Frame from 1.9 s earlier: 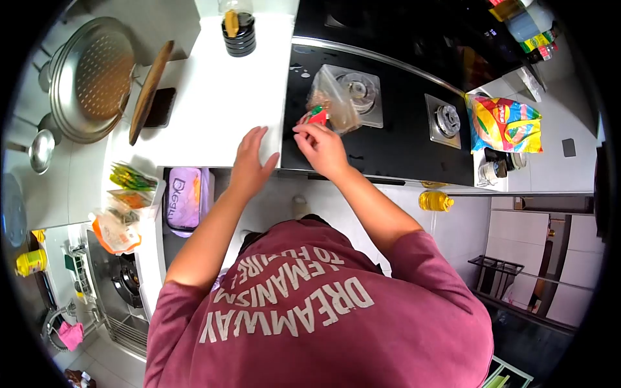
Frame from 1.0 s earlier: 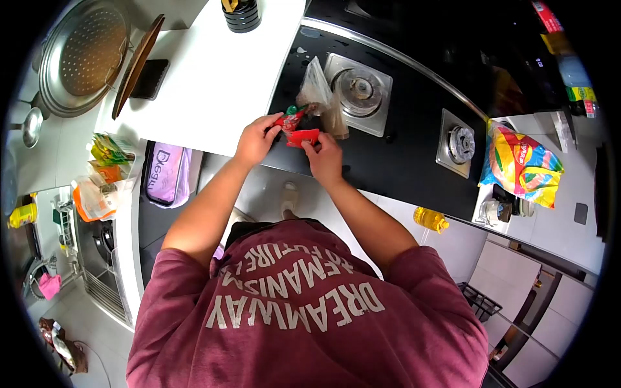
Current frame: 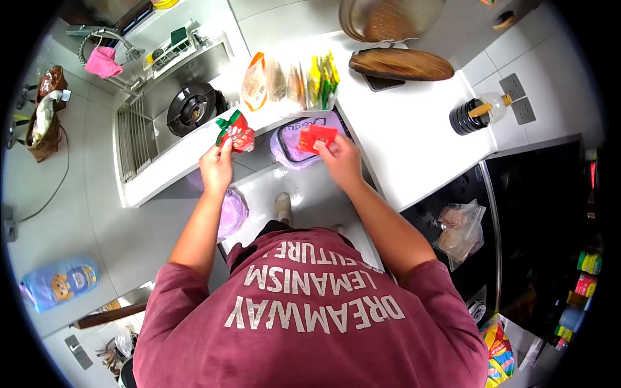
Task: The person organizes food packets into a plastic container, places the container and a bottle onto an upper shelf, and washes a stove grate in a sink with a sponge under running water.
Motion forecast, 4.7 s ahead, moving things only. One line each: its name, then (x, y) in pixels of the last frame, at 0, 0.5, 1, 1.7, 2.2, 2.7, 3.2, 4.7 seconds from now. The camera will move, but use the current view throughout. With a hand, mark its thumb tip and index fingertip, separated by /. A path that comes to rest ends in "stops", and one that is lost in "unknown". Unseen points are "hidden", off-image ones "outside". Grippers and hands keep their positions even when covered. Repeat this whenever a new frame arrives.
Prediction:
red sauce pouch with green cap: (236, 133) (242, 94) (247, 86) (256, 82) stops
small flat red packet: (317, 139) (265, 96) (265, 102) (266, 115) (260, 99) (270, 91) (274, 85) (271, 90)
left hand: (230, 141)/(232, 148) (239, 103)/(240, 101) (243, 91)/(239, 90) (250, 86)/(245, 89) (244, 95)/(244, 97) (245, 100)/(244, 103) (243, 106)/(246, 100) (444, 236)/(461, 217)
right hand: (319, 145)/(324, 142) (264, 105)/(271, 106) (264, 110)/(271, 106) (265, 122)/(272, 120) (261, 103)/(266, 101) (268, 98)/(276, 102) (269, 93)/(276, 96) (469, 264)/(477, 266)

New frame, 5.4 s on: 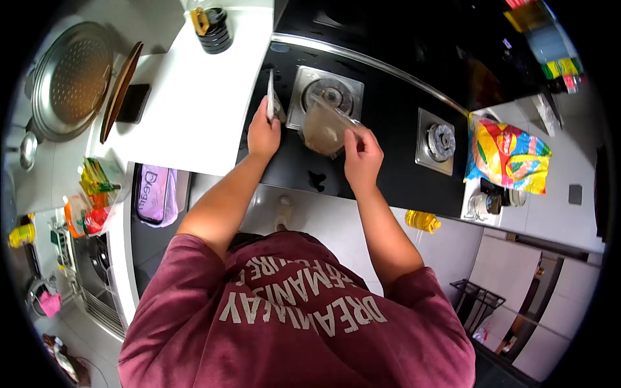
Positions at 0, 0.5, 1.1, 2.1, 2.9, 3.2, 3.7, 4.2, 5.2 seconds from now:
clear zip bag of pale spices: (326, 127) (158, 202) (101, 248) (88, 196) (87, 199) (79, 207) (71, 208) stops
clear zip bag of brown spices with label: (274, 102) (154, 209) (115, 254) (113, 236) (113, 240) (112, 240) (111, 242) (93, 205) (97, 194)
left hand: (277, 120)/(264, 98) (131, 212)/(142, 199) (102, 255)/(103, 248) (106, 234)/(108, 233) (105, 235)/(107, 233) (103, 234)/(105, 231) (94, 240)/(96, 232) (108, 236)/(100, 227) (109, 239)/(102, 228)
right hand: (348, 132)/(350, 131) (151, 172)/(155, 173) (112, 256)/(113, 251) (108, 196)/(105, 187) (109, 190)/(109, 187) (110, 200)/(105, 190) (114, 246)/(113, 238) (95, 213)/(96, 207) (103, 204)/(100, 192)

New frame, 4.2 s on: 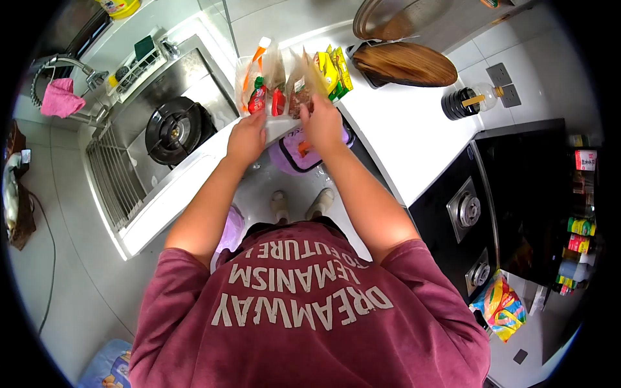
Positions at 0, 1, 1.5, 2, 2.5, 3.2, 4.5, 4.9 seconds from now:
red sauce pouch with green cap: (257, 98) (257, 98) (257, 98) (257, 98) (257, 98) (335, 140) (527, 331) (534, 339)
small flat red packet: (278, 101) (278, 101) (278, 101) (278, 101) (278, 101) (348, 159) (520, 335) (532, 343)
clear zip bag of pale spices: (314, 76) (314, 76) (314, 76) (314, 76) (314, 76) (416, 158) (517, 360) hidden
clear zip bag of brown spices with label: (300, 96) (295, 87) (295, 84) (295, 83) (295, 83) (376, 142) (521, 338) (535, 343)
clear plastic container of food packets: (291, 85) (291, 85) (291, 85) (291, 85) (291, 90) (369, 149) (521, 335) (534, 336)
left hand: (263, 132)/(263, 114) (259, 136)/(262, 117) (261, 136)/(263, 115) (260, 134)/(263, 116) (228, 86)/(247, 91) (314, 125)/(315, 118) (537, 319)/(535, 309) (533, 336)/(548, 321)
right hand: (303, 107)/(312, 104) (296, 104)/(310, 94) (289, 107)/(296, 105) (304, 126)/(303, 123) (346, 89)/(331, 93) (408, 169)/(402, 158) (510, 358)/(510, 347) (529, 354)/(531, 343)

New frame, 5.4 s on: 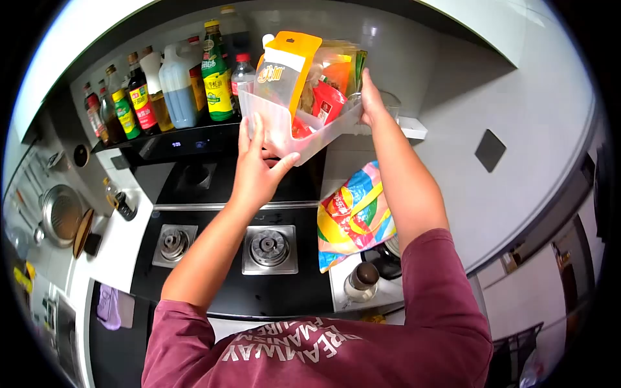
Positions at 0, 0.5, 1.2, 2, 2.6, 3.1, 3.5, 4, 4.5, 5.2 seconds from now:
small flat red packet: (327, 102) (332, 89) (345, 79) hidden hidden hidden hidden hidden hidden hidden
clear plastic container of food packets: (303, 107) (302, 95) (307, 91) (314, 87) stops
large dark sauce bottle with yellow cap and handle: (121, 201) (121, 201) (121, 201) (121, 201) (121, 201) (121, 201) (120, 199) (116, 209) (121, 205) (152, 207)
left hand: (292, 156)/(255, 114) (320, 138)/(285, 106) (304, 146)/(308, 116) (181, 272)/(173, 263) (99, 290)/(95, 283) (94, 239)/(86, 228) (100, 231)/(95, 221) (107, 233)/(104, 223) (112, 234)/(113, 213) (134, 233)/(132, 198)
right hand: (364, 69)/(350, 80) (339, 94)/(347, 88) (329, 121)/(342, 100) (200, 252)/(212, 256) (116, 266)/(110, 256) (107, 224)/(109, 212) (108, 209)/(113, 201) (100, 203)/(103, 208) (92, 196)/(94, 200) (114, 196)/(120, 210)

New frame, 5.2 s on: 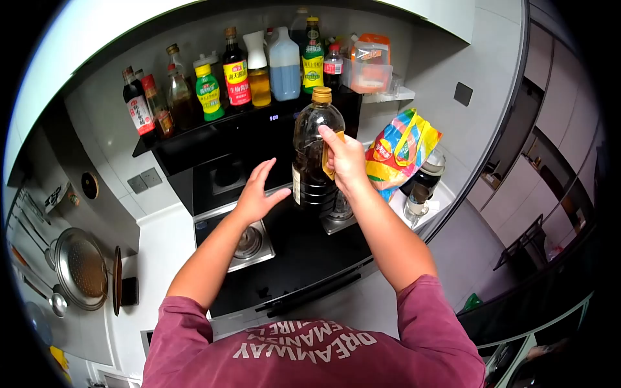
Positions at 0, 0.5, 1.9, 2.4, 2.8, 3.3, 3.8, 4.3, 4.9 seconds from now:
large dark sauce bottle with yellow cap and handle: (318, 152) (344, 104) (344, 56) (330, 54) (330, 51) (330, 51) (330, 51) (330, 51) hidden
left hand: (287, 193)/(273, 158) (294, 154)/(290, 130) (339, 98)/(330, 92) (337, 94)/(334, 91) (343, 98)/(344, 90) (347, 99)/(353, 84) (349, 199)/(347, 189) (287, 271)/(285, 269) outside
right hand: (322, 129)/(327, 143) (356, 69)/(363, 87) (344, 27)/(346, 38) (331, 31)/(333, 39) (346, 65)/(352, 53) (374, 100)/(382, 79) (376, 178)/(381, 182) (347, 241)/(343, 228) (255, 321)/(238, 310)

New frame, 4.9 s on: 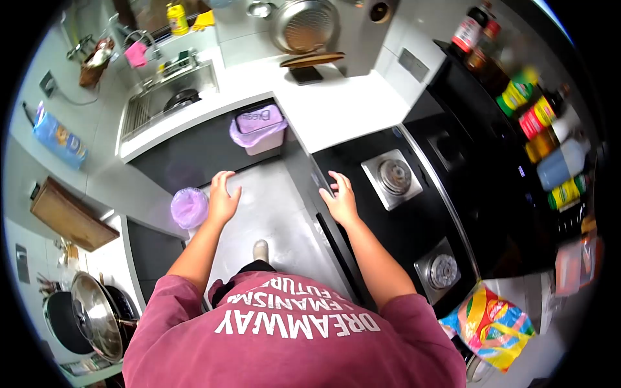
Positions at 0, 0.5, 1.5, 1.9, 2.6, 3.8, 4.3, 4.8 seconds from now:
rack with round wooden board and steel steamer tray: (309, 48) (309, 48) (309, 48) (309, 47) (312, 56) (372, 79) (377, 82) (379, 80)
left hand: (238, 188)/(231, 174) (181, 141)/(177, 131) (294, 59)/(291, 45) (298, 43)/(298, 40) (296, 49)/(298, 51) (360, 61)/(361, 63) (364, 64)/(365, 66) (368, 60)/(369, 62)
right hand: (321, 192)/(331, 173) (247, 124)/(254, 111) (333, 60)/(336, 55) (328, 32)/(329, 29) (321, 47)/(322, 48) (381, 76)/(379, 78) (385, 78)/(384, 81) (386, 80)/(386, 83)

